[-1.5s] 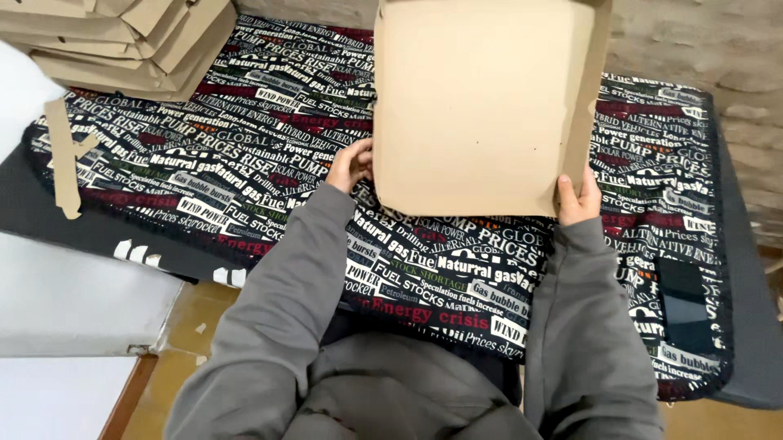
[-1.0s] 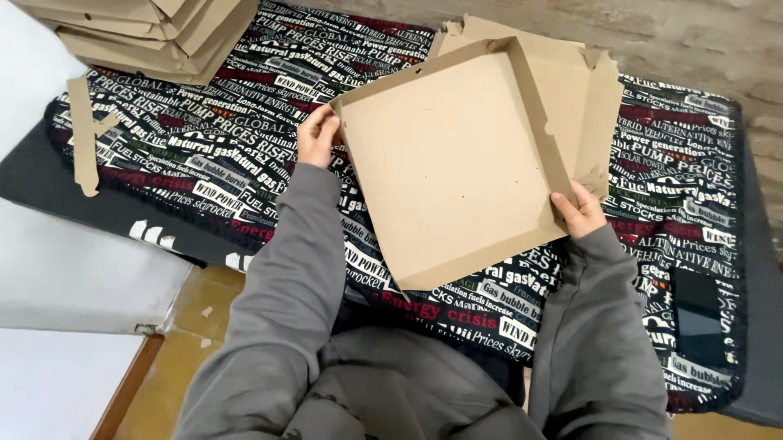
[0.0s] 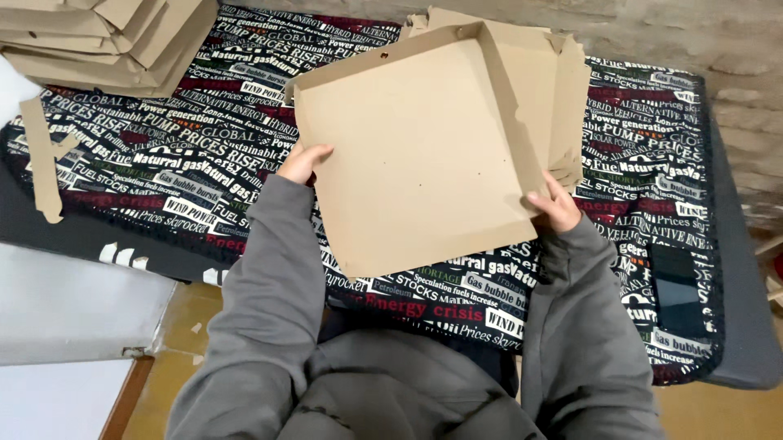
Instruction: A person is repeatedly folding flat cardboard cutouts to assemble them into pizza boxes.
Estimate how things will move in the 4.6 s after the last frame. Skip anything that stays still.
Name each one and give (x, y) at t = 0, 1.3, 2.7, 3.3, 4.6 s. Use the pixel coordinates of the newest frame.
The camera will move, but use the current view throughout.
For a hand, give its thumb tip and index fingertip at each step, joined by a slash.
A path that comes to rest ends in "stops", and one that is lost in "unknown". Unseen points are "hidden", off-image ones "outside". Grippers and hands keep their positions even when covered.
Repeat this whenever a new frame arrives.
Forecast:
brown cardboard pizza box half: (416, 153) (432, 227) (485, 94) (512, 95) (512, 95)
left hand: (340, 140)/(321, 123) (365, 172)/(372, 148) (387, 121)/(370, 124) outside outside
right hand: (528, 186)/(531, 161) (562, 175)/(553, 169) (556, 165)/(573, 147) (540, 174)/(553, 163) (567, 166)/(575, 154)

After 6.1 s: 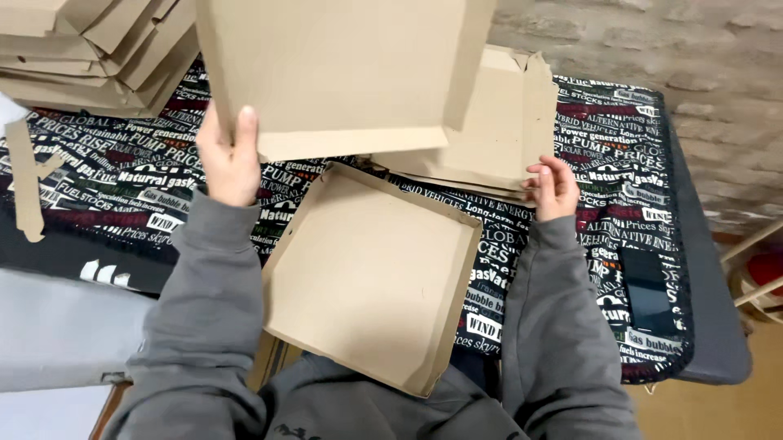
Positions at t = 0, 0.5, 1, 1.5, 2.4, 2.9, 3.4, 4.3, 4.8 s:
brown cardboard pizza box lid: (343, 64) (429, 112) (386, 173) (368, 198) (385, 307) (387, 308) (447, 120) (459, 89) (459, 89)
brown cardboard pizza box base: (371, 276) (371, 276) (371, 276) (371, 276) hidden hidden (360, 281) (389, 197) (388, 218)
left hand: (245, 107)/(254, 86) (334, 159)/(332, 147) (255, 107)/(263, 91) (237, 140)/(248, 128) (342, 147)/(356, 154) (339, 172)/(358, 162) (305, 183)/(289, 174) (282, 150)/(302, 145) (292, 152)/(293, 147)
right hand: (549, 167)/(545, 157) (525, 172)/(519, 157) (492, 193)/(495, 164) (486, 204)/(481, 177) (477, 232)/(462, 224) (476, 233)/(458, 224) (529, 171)/(532, 150) (474, 191)/(468, 175) (475, 200)/(467, 190)

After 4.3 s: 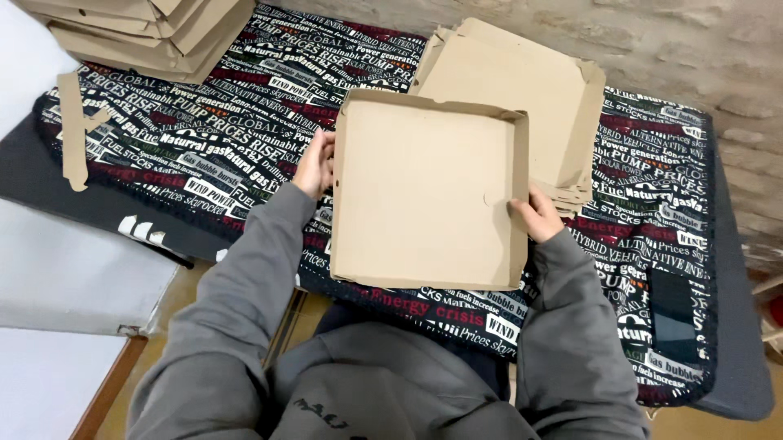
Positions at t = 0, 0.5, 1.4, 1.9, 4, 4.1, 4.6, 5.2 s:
brown cardboard pizza box base: (431, 193) (423, 214) (487, 128) (448, 115) (505, 111) stops
left hand: (329, 133)/(348, 130) (334, 136)/(334, 131) (358, 183)/(373, 167) (348, 155)/(355, 152) (369, 82)/(359, 61) (270, 28)/(271, 9) unknown
right hand: (513, 197)/(509, 180) (512, 206)/(505, 195) (564, 177)/(566, 175) (522, 193)/(534, 160) (465, 116)/(484, 96) (466, 117)/(485, 98) (470, 116)/(488, 99) (488, 112)/(499, 94)

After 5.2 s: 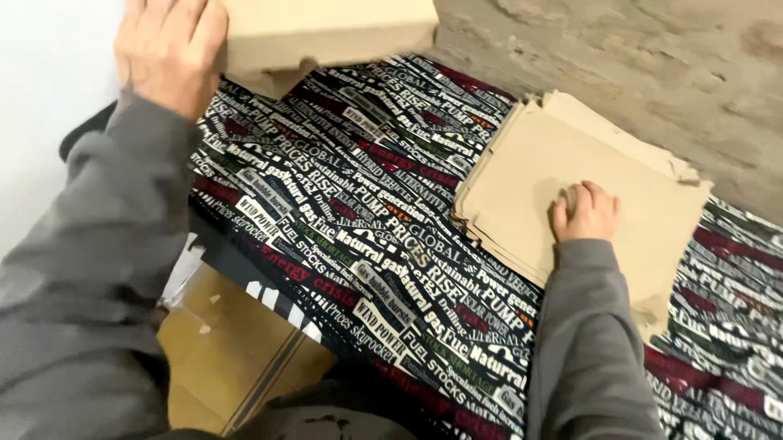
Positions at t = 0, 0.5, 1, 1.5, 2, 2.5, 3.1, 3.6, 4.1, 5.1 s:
brown cardboard pizza box lid: (324, 22) hidden hidden (456, 201) outside outside outside outside outside (652, 314)
left hand: (180, 44)/(206, 13) (377, 371)/(389, 350) (370, 376)/(394, 342) (335, 188)/(347, 172) (443, 182)/(443, 170) (441, 247)/(461, 187) (426, 221)/(450, 184) (429, 216)/(441, 184) (417, 226)/(434, 204) (484, 171)/(491, 145)
right hand: (559, 199)/(577, 183) (621, 278)/(619, 259) (611, 290)/(603, 279) (597, 295)/(604, 282) (641, 314)/(672, 282) (630, 295)/(662, 279) (624, 297)/(660, 281) (708, 345)/(679, 290) (677, 323)/(665, 320) (637, 301)/(672, 288)

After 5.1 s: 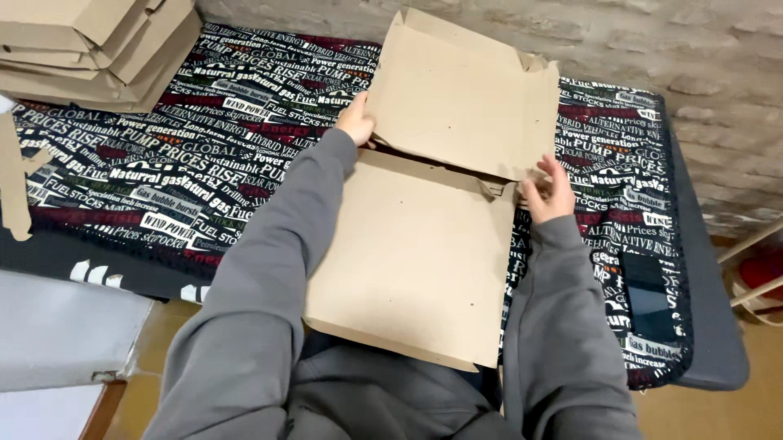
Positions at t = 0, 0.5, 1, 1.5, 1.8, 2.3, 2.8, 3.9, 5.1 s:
brown cardboard pizza box base: (410, 257) (410, 257) (399, 260) (426, 150) (429, 144) (452, 114) (510, 86) (459, 100) (526, 45)
left hand: (376, 116)/(374, 91) (383, 124)/(376, 119) (339, 161)/(339, 163) (289, 120)/(299, 113) (289, 142)/(291, 127) (304, 143)/(309, 127) (348, 167)/(339, 126) (350, 156)/(350, 146) (362, 36)/(363, 20)
right hand: (531, 176)/(552, 155) (507, 187)/(516, 172) (518, 177)/(529, 157) (550, 170)/(525, 166) (529, 182)/(492, 170) (470, 204)/(477, 208) (545, 187)/(567, 156) (531, 171)/(550, 147) (607, 100)/(656, 66)

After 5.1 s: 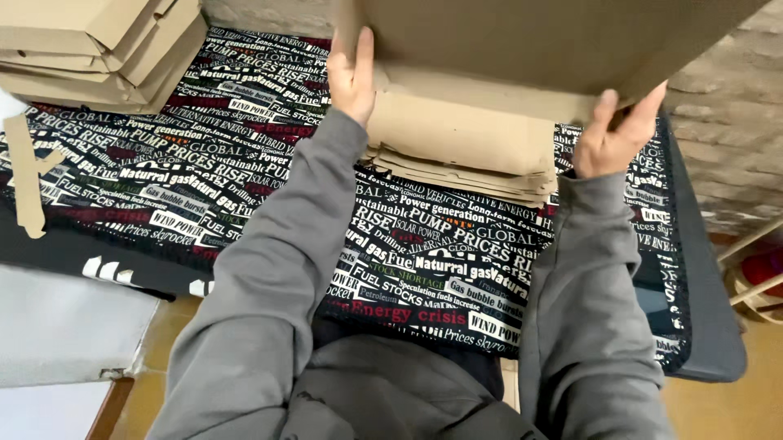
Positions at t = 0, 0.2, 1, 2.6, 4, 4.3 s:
brown cardboard pizza box base: (526, 43) (531, 43) (461, 106) (481, 113) stops
brown cardboard pizza box lid: (64, 20) (64, 20) (64, 20) hidden (332, 132) (371, 51)
left hand: (366, 36)/(366, 21) (373, 30)/(371, 30) (389, 130)/(374, 114) unknown
right hand: (605, 95)/(653, 61) (619, 88)/(645, 67) (521, 166)/(534, 155) (464, 206)/(462, 198) (555, 160)/(543, 165) (544, 160)/(538, 157)

